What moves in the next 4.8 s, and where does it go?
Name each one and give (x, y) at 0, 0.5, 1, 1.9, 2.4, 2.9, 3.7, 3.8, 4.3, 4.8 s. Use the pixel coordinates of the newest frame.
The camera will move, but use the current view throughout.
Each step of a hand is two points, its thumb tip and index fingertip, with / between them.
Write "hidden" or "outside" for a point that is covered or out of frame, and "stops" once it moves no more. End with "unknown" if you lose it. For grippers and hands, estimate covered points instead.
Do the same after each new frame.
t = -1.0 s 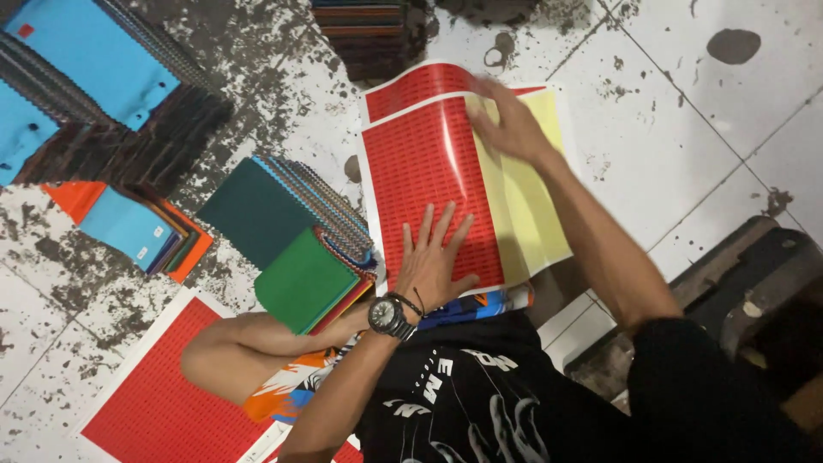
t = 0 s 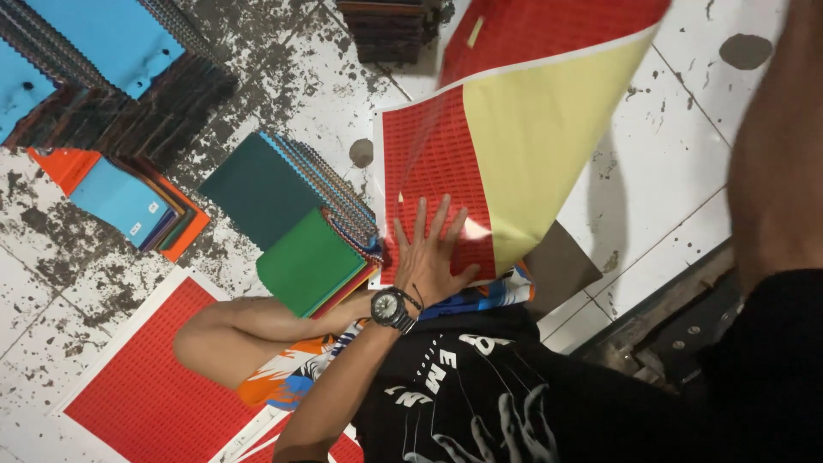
mostly full red sticker sheet: hidden hidden (594, 15) (605, 140) (463, 151) (436, 151) (429, 151) stops
half-used red sticker sheet with yellow backing: (482, 174) (485, 166) (483, 169) (567, 147) stops
left hand: (476, 267)/(469, 210) (474, 270)/(481, 214) (470, 270)/(477, 215) (472, 271)/(463, 269) (466, 276)/(469, 266) (496, 222)/(487, 185) (487, 195)/(494, 160) (486, 194)/(493, 160) (488, 201)/(492, 159) (487, 190)/(492, 157)

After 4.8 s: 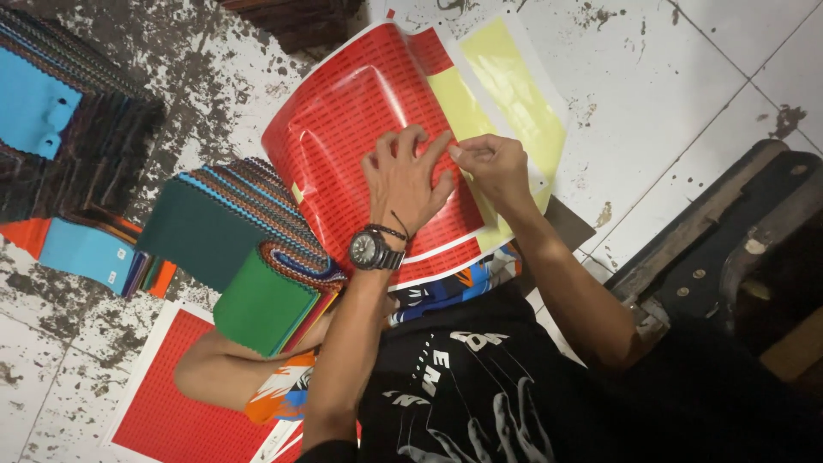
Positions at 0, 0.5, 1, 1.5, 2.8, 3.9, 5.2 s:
mostly full red sticker sheet: (375, 152) (376, 150) (379, 151) (377, 149) (379, 149) (381, 153) (283, 256)
small red sticker: (454, 147) (461, 135) (451, 133) hidden hidden hidden (29, 299)
left hand: (446, 178)/(446, 139) (454, 174)/(447, 140) (445, 136)/(442, 127) (442, 158)/(450, 105) (448, 141)/(429, 80) (442, 131)/(419, 73) (85, 355)/(139, 306)
right hand: (443, 152)/(455, 146) (464, 139)/(467, 135) (455, 146)/(457, 137) (445, 141)/(448, 130) (446, 134)/(454, 127) (444, 129)/(448, 130) (202, 225)/(194, 215)

